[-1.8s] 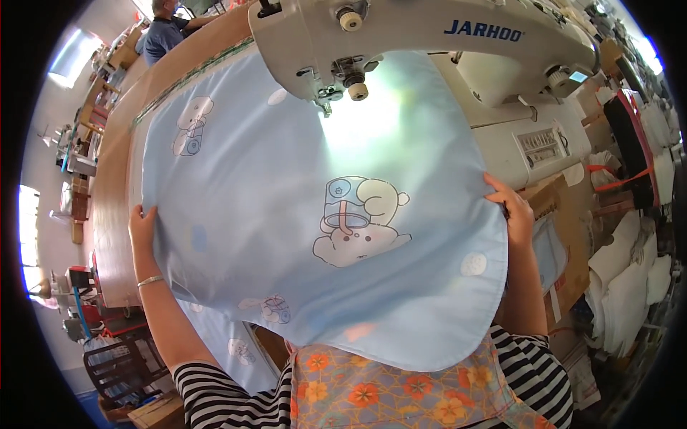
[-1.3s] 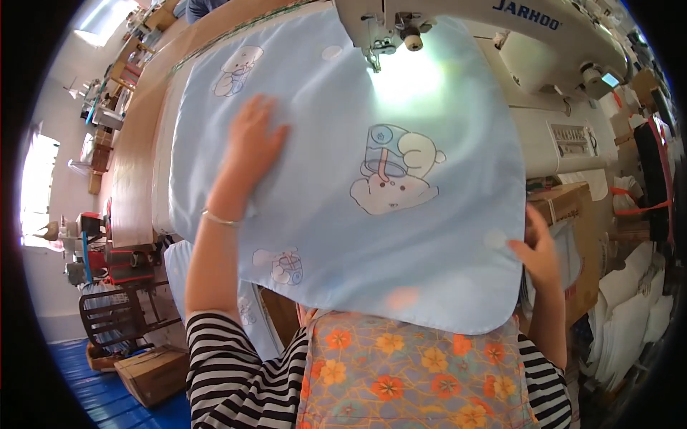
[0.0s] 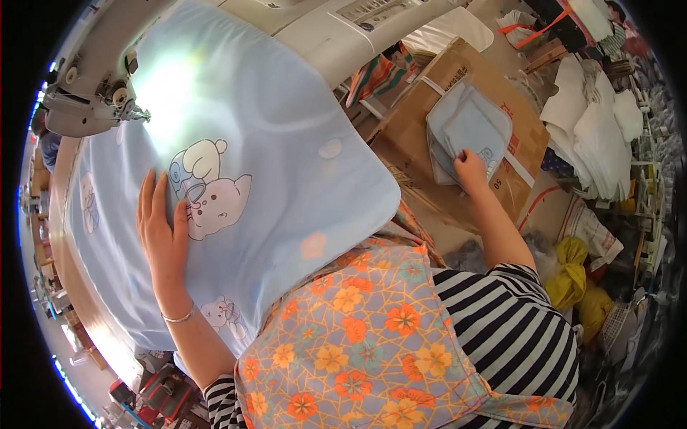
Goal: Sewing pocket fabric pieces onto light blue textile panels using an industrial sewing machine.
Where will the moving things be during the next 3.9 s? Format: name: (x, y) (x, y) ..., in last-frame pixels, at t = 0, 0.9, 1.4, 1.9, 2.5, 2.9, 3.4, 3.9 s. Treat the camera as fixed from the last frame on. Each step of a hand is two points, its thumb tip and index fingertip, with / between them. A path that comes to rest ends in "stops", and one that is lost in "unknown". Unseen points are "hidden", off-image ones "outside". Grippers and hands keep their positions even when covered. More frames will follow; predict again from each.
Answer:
gray-trimmed pocket piece with puppy print: (474, 134) (142, 286) (159, 275) (148, 295) (143, 231) (138, 223) (132, 223) (127, 228)
black thread snips: hidden (225, 208) (203, 153) (201, 154) (186, 129) (180, 118) (200, 142) (210, 166)
left hand: (177, 202)/(161, 175) (164, 217)/(133, 195) (172, 178)/(176, 174) (172, 208)/(170, 198) (158, 154)/(154, 143) (175, 145)/(166, 129) (169, 141)/(165, 128) (160, 161)/(156, 141)
right hand: (455, 159)/(461, 159) (228, 200)/(200, 198) (183, 163)/(176, 158) (191, 184)/(190, 181) (163, 118)/(173, 110) (184, 117)/(168, 117) (199, 137)/(178, 141) (216, 151)/(185, 159)

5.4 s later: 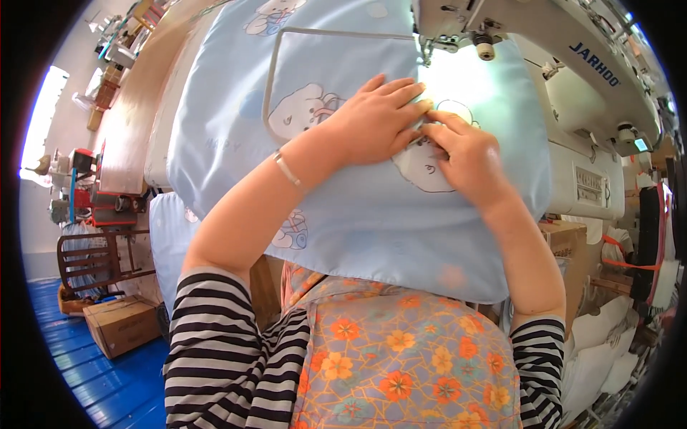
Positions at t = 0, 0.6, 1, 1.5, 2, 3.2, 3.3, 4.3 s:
light blue printed fabric panel: (354, 123) (361, 124) (361, 117) (368, 107) (377, 108) (378, 117) (376, 117) (372, 116)
gray-trimmed pocket piece with puppy print: (343, 91) (348, 92) (346, 84) (344, 60) (341, 59) (330, 85) (330, 84) (355, 95)
black thread snips: (432, 144) (526, 255) (532, 257) (532, 267) (527, 265) (536, 251) (547, 251) (572, 232)
left hand: (414, 132)/(426, 104) (412, 135)/(432, 117) (412, 119)/(425, 108) (403, 89)/(417, 81) (402, 88)/(416, 80) (407, 87)/(412, 75) (407, 86)/(412, 74) (416, 93)/(418, 80)
right hand: (446, 140)/(428, 126) (507, 250)/(511, 239) (514, 254)/(517, 244) (518, 258)/(521, 259) (530, 240)/(538, 231) (526, 246)/(525, 233) (529, 243)/(528, 230) (562, 222)/(570, 206)

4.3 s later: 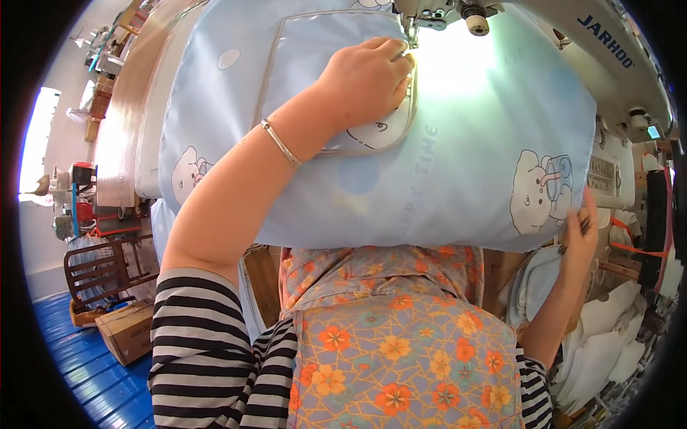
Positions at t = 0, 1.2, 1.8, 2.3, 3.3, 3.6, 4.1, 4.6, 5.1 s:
light blue printed fabric panel: (365, 102) (371, 103) (377, 89) (378, 94) (361, 112) (357, 117) (346, 109) (347, 116) (349, 97)
gray-trimmed pocket piece with puppy print: (338, 84) (334, 42) (334, 43) (324, 44) (316, 65) (319, 70) (320, 70) (325, 69) (330, 48)
black thread snips: (582, 223) (532, 263) (565, 219) (585, 179) (552, 211) (582, 162) (479, 129) (427, 138) (435, 111)
left hand: (405, 77)/(407, 62) (390, 77)/(405, 69) (384, 70)/(407, 63) (377, 63)/(404, 54) (391, 63)/(403, 54) (400, 72)/(405, 58) (378, 136)/(391, 114) (237, 136)/(248, 120) (240, 114)/(254, 98)
right hand: (571, 213)/(580, 195) (536, 239)/(539, 240) (553, 201)/(567, 188) (574, 167)/(586, 159) (530, 201)/(524, 189) (564, 152)/(556, 142) (471, 119)/(465, 102) (431, 131)/(423, 125) (437, 110)/(424, 97)

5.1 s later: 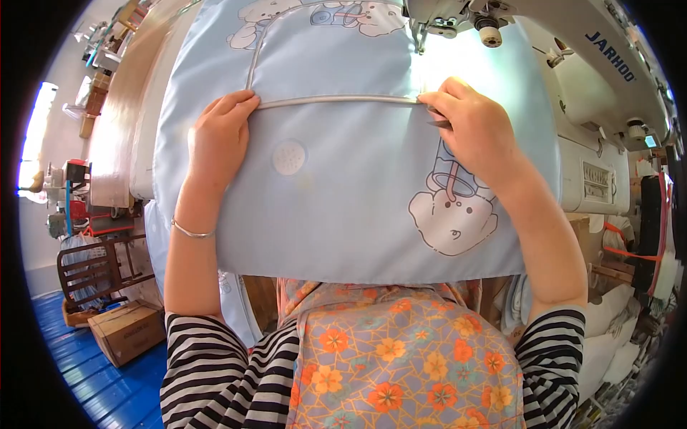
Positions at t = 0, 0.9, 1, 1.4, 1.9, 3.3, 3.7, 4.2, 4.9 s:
light blue printed fabric panel: (354, 102) (345, 77) (337, 83) (319, 86) (307, 88) hidden hidden hidden hidden
light blue printed fabric panel: (220, 295) (220, 295) (220, 295) (220, 295) (220, 295) (220, 295) (199, 267) (168, 260) (222, 150)
gray-trimmed pocket piece with puppy print: (338, 51) (339, 20) (331, 20) (312, 17) (312, 17) hidden hidden hidden hidden
black thread snips: (439, 118) (452, 83) (464, 92) (342, 83) (283, 59) (522, 189) (500, 181) (492, 167) (376, 152)
left hand: (241, 115)/(256, 99) (252, 62)/(264, 53) (244, 71)/(249, 55) (255, 69)/(252, 65) (254, 64)/(254, 64) (310, 236)/(308, 227) (236, 256)/(226, 253) (135, 233)/(141, 230) (373, 66)/(380, 50)
right hand: (441, 118)/(429, 104) (457, 86)/(443, 70) (468, 93)/(455, 77) (343, 89)/(337, 68) (278, 67)/(292, 55) (510, 186)/(513, 160) (487, 186)/(490, 157) (479, 160)/(475, 140) (398, 151)/(380, 136)

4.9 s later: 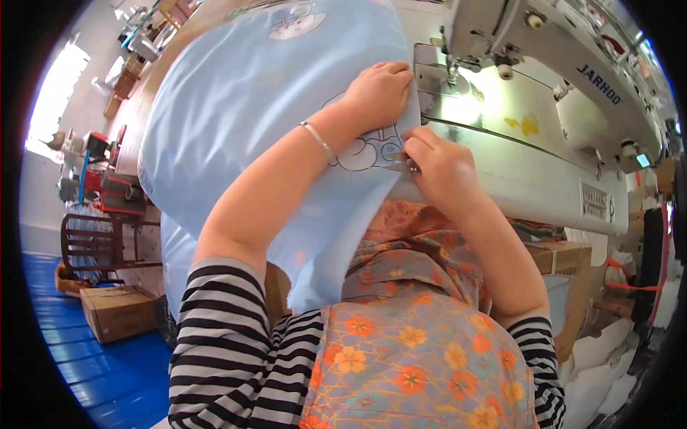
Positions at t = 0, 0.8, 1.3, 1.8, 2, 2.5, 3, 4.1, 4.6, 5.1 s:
light blue printed fabric panel: (284, 134) (379, 167) (377, 159) (383, 168) (381, 170) (381, 168) (372, 158) stops
gray-trimmed plain blue pocket piece: (556, 295) (556, 295) (556, 295) (556, 295) (556, 295) (556, 295) (545, 313) (443, 180) (365, 188) (384, 197)
black thread snips: (406, 163) (546, 248) (554, 239) (550, 227) (547, 229) (496, 308) (519, 312) (460, 201) (445, 192) (480, 149)
left hand: (408, 92)/(414, 79) (232, 96)/(220, 89) (216, 99)/(209, 92) (209, 95)/(204, 89) (209, 94)/(204, 88) (359, 133)/(371, 99) (408, 189)/(431, 151) (337, 160)/(329, 127) (424, 119)/(423, 116) (434, 143)/(438, 140)
right hand: (424, 164)/(412, 149) (533, 237)/(541, 233) (541, 227)/(548, 225) (538, 221)/(545, 213) (536, 221)/(544, 209) (500, 301)/(501, 287) (520, 311)/(522, 312) (465, 207)/(458, 184) (441, 190)/(434, 173) (456, 152)/(454, 146)

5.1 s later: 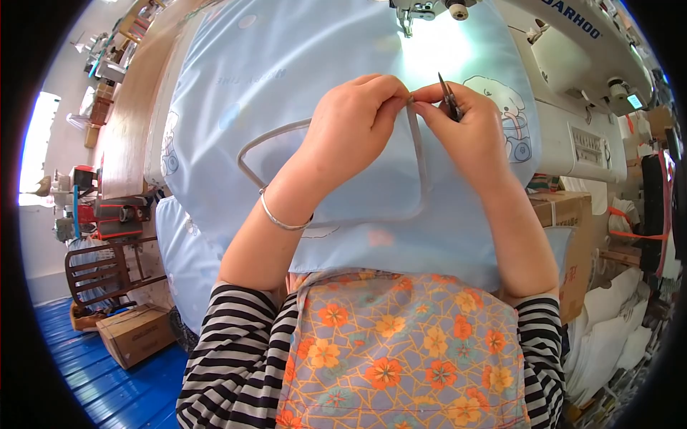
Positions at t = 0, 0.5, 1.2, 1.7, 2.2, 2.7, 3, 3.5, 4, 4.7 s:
gray-trimmed plain blue pocket piece: (338, 166) (328, 169) (325, 105) (328, 100) (331, 98) (322, 74) (331, 74) (323, 70) (329, 69) (333, 66)
black thread snips: (449, 100) (439, 101) (426, 63) (453, 86) (440, 128) (430, 127) (431, 124) (428, 124) (547, 171) (538, 233)
left hand: (395, 100)/(399, 97) (374, 114)/(376, 108) (410, 82)/(408, 62) (413, 67)/(408, 55) (412, 72)/(411, 55) (251, 119)/(249, 100) (244, 118)/(238, 99) (272, 106)/(272, 89) (400, 106)/(410, 76) (394, 103)/(412, 88)
right hand: (422, 106)/(418, 101) (417, 115)/(423, 116) (428, 61)/(421, 50) (450, 84)/(436, 68) (443, 124)/(421, 102) (438, 118)/(418, 102) (439, 113)/(420, 100) (437, 114)/(418, 100) (530, 163)/(529, 149) (515, 232)/(518, 223)

